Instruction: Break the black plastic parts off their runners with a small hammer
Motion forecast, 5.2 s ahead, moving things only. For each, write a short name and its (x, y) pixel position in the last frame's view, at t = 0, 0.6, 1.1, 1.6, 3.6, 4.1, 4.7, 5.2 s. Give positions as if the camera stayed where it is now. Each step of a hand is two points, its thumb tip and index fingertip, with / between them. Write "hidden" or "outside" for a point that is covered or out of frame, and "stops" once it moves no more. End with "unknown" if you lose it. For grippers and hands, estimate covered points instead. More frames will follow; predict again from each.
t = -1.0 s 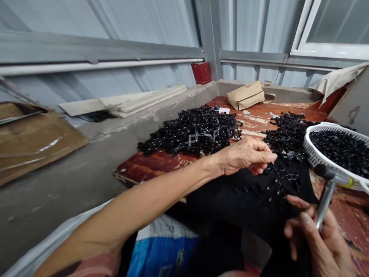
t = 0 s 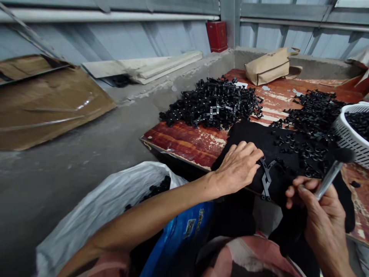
small hammer with yellow and black tips: (321, 191) (321, 188) (321, 190) (318, 199) hidden hidden (294, 175) (289, 166)
black plastic lattice piece: (266, 178) (263, 176) (257, 186) (266, 190) (252, 166) stops
left hand: (258, 166)/(260, 162) (261, 149)/(259, 150) (261, 179)/(264, 181) (269, 184)/(272, 183) (261, 154)/(253, 161) (260, 155)/(254, 161) stops
right hand: (303, 186)/(309, 189) (302, 186)/(304, 187) (301, 187)/(305, 188) (300, 195)/(302, 196) unknown

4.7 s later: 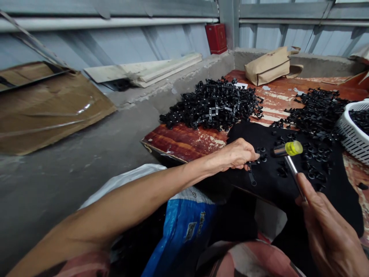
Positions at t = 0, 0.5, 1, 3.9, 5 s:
small hammer with yellow and black tips: (296, 177) (291, 167) hidden (281, 155) (280, 155)
black plastic lattice piece: (251, 168) (250, 167) (249, 167) (254, 142) (255, 144)
left hand: (260, 156)/(252, 163) (258, 157)/(254, 164) (258, 156)/(252, 165) (260, 142)/(251, 140) (261, 143)/(252, 143)
right hand: (306, 214)/(303, 180) (310, 206)/(298, 170) unknown

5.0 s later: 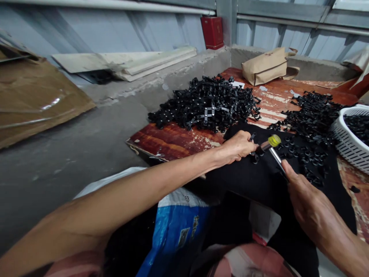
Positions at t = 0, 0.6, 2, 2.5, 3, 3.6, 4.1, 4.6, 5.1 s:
small hammer with yellow and black tips: (280, 162) (277, 169) (317, 209) (307, 203) (298, 198) (282, 172) (298, 172) (335, 202) (347, 202)
black plastic lattice piece: (254, 149) (239, 165) (262, 188) (262, 187) (261, 188) (247, 179) (254, 172) (280, 206) (289, 203)
left hand: (259, 148)/(251, 148) (244, 160)/(238, 167) (267, 179)/(263, 187) (268, 178)/(262, 188) (266, 180)/(260, 188) (256, 174)/(243, 172) (260, 172)/(251, 166) (288, 212)/(282, 203) (282, 192)/(275, 200)
right hand: (300, 192)/(290, 163) (281, 183)/(288, 194) (320, 234)/(311, 210) unknown

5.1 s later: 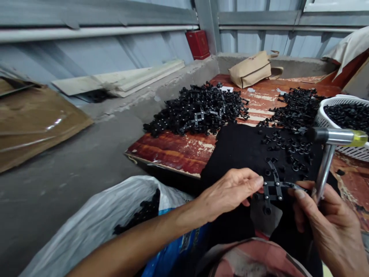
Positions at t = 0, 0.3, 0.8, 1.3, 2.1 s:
small hammer with yellow and black tips: (322, 178) (299, 199) (323, 213) (319, 212) (313, 194)
black plastic lattice piece: (273, 187) (261, 196) (261, 187) (261, 186) (259, 183)
left hand: (264, 177)/(262, 187) (269, 182)/(264, 189) (269, 176)/(265, 187) (270, 175)/(265, 186) (266, 177)/(259, 188)
right hand: (295, 192)/(294, 188) (285, 213)/(281, 198) (305, 222)/(300, 214) (302, 230)/(297, 218) (320, 228)/(319, 196)

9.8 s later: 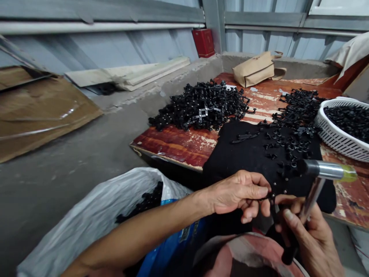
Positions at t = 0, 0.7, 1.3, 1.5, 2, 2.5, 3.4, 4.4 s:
small hammer with yellow and black tips: (309, 204) (310, 189) (300, 167) (304, 171) (307, 165) (289, 153) (287, 156) (302, 159)
black plastic lattice piece: (275, 196) (283, 211) (263, 182) (258, 177) (254, 176) (244, 171) (240, 173) (258, 175)
left hand: (274, 192)/(268, 195) (279, 215)/(277, 221) (266, 184)/(260, 193) (260, 179)/(255, 187) (257, 176)/(252, 184) (247, 171)/(243, 178) (244, 174)/(241, 182) (257, 178)/(254, 185)
right hand: (286, 212)/(284, 204) (291, 194)/(292, 197) (288, 178)/(283, 171) (294, 181)/(287, 177) (294, 170)/(291, 170) (279, 159)/(278, 159) (279, 165)/(280, 166) (286, 168)/(282, 167)

